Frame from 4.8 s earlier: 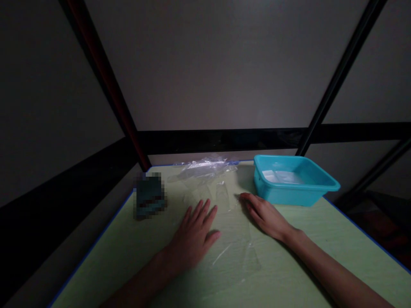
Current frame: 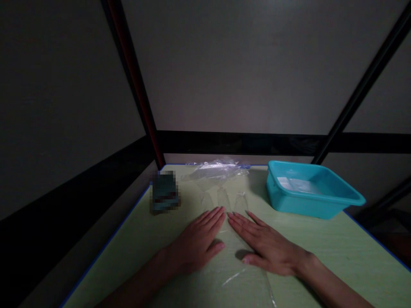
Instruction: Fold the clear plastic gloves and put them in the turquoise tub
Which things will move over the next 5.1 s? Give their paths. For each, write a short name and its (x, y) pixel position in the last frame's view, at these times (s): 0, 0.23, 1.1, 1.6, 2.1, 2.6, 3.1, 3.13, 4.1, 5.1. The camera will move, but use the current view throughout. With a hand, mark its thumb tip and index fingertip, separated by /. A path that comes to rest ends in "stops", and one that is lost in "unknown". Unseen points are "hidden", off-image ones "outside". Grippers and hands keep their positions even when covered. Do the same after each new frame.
clear plastic glove: (230, 241) (229, 244) (230, 243) (229, 244) (228, 240) (228, 228) (230, 218) (230, 217) (225, 211) (226, 210)
left hand: (222, 244)/(228, 216) (199, 204)/(217, 207) (218, 211)/(236, 219) (214, 202)/(233, 213) (203, 204)/(220, 221) (204, 214)/(222, 223) (211, 225)/(222, 229) (211, 225)/(222, 229) (207, 208)/(213, 206) (222, 234)/(224, 209)
right hand: (244, 263)/(230, 222) (254, 263)/(244, 254) (274, 293)/(263, 296) (262, 261)/(258, 260) outside (271, 244)/(271, 244) (272, 250)/(253, 224) (268, 252)/(251, 226) (245, 214)/(248, 199) (245, 224)/(233, 210)

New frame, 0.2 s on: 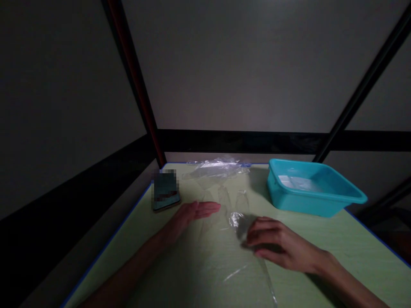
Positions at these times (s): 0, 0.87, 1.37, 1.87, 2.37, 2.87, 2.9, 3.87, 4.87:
clear plastic glove: (230, 241) (230, 240) (230, 242) (229, 237) (229, 226) (230, 216) (231, 215) (226, 209) (227, 208)
left hand: (200, 202)/(218, 205) (218, 210)/(237, 217) (215, 200)/(234, 211) (204, 203)/(221, 219) (205, 212)/(223, 221) (212, 223)/(223, 227) (212, 223)/(223, 227) (208, 206)/(213, 204) (222, 232)/(225, 207)
right hand: (255, 261)/(244, 252) (274, 290)/(264, 293) (262, 258)/(259, 257) (287, 305)/outside (271, 242)/(271, 242) (273, 247)/(253, 222) (268, 250)/(252, 224) (245, 212)/(249, 197) (246, 222)/(234, 208)

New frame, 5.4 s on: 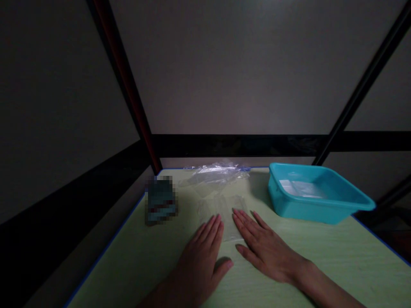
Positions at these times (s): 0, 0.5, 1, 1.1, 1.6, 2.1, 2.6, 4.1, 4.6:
clear plastic glove: (226, 217) (224, 218) (231, 227) (229, 236) (227, 242) (229, 244) (230, 244) (232, 244) (233, 244)
left hand: (227, 262)/(228, 227) (213, 248)/(219, 227) (209, 227)/(209, 233) (210, 226)/(207, 233) (218, 210)/(216, 210) (203, 204)/(204, 200) (201, 213)/(205, 212) (236, 257)/(228, 219) (222, 248)/(221, 214)
right hand: (239, 249)/(231, 219) (255, 236)/(254, 243) (256, 222)/(259, 224) (256, 221)/(261, 224) (252, 226)/(259, 224) (253, 245)/(241, 215) (259, 267)/(241, 210) (233, 255)/(232, 213) (244, 240)/(236, 209)

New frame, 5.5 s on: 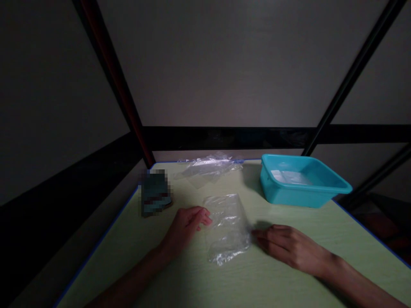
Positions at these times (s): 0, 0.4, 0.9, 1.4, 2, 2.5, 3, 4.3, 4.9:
clear plastic glove: (227, 228) (226, 225) (228, 226) (228, 225) (229, 228) (226, 225) (225, 209) (228, 205) (221, 208)
left hand: (206, 212)/(211, 219) (206, 211)/(210, 219) (207, 211)/(211, 219) (207, 211)/(211, 218) (207, 210)/(211, 217) (203, 209)/(208, 216) (203, 209)/(206, 207) (237, 214)/(232, 194) (222, 220)/(215, 198)
right hand: (269, 250)/(259, 249) (259, 238)/(246, 233) (273, 243)/(253, 236) (266, 241)/(258, 241) (265, 239)/(252, 235) (256, 230)/(245, 226) (244, 205)/(243, 200) (233, 216)/(228, 196) (231, 215)/(228, 196)

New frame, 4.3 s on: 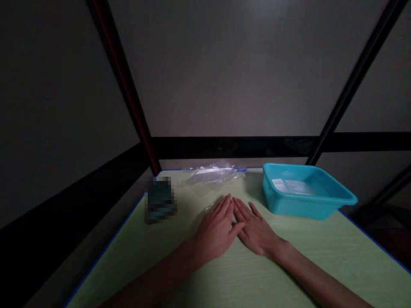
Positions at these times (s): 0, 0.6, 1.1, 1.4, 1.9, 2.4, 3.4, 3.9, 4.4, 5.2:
clear plastic glove: (230, 215) (223, 217) (225, 218) (227, 226) (226, 228) (227, 228) (225, 213) (221, 214) stops
left hand: (238, 224)/(234, 203) (224, 230)/(217, 207) (215, 238)/(218, 206) (200, 215)/(203, 194) (218, 239)/(221, 228) (221, 244)/(225, 235) (215, 219)/(209, 197) (214, 218)/(208, 198) (205, 216)/(202, 202) (224, 244)/(223, 214)
right hand: (235, 227)/(231, 205) (233, 226)/(231, 205) (244, 214)/(237, 199) (249, 222)/(240, 217) (245, 246)/(249, 249) (246, 245)/(241, 247) (237, 197)/(234, 197) (225, 229)/(214, 210) unknown

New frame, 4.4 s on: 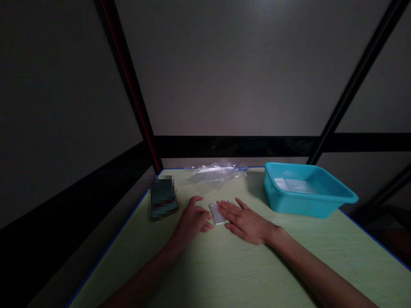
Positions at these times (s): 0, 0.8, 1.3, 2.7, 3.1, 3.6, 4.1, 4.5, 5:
clear plastic glove: (224, 212) (224, 214) (224, 212) (297, 189) (319, 176) (290, 194) (282, 196) (278, 197) (276, 197)
left hand: (208, 213)/(205, 199) (227, 241)/(226, 211) (219, 234)/(221, 208) (265, 188)/(262, 189) (277, 187)/(272, 187) (272, 198)/(269, 197) (275, 196)/(272, 196) stops

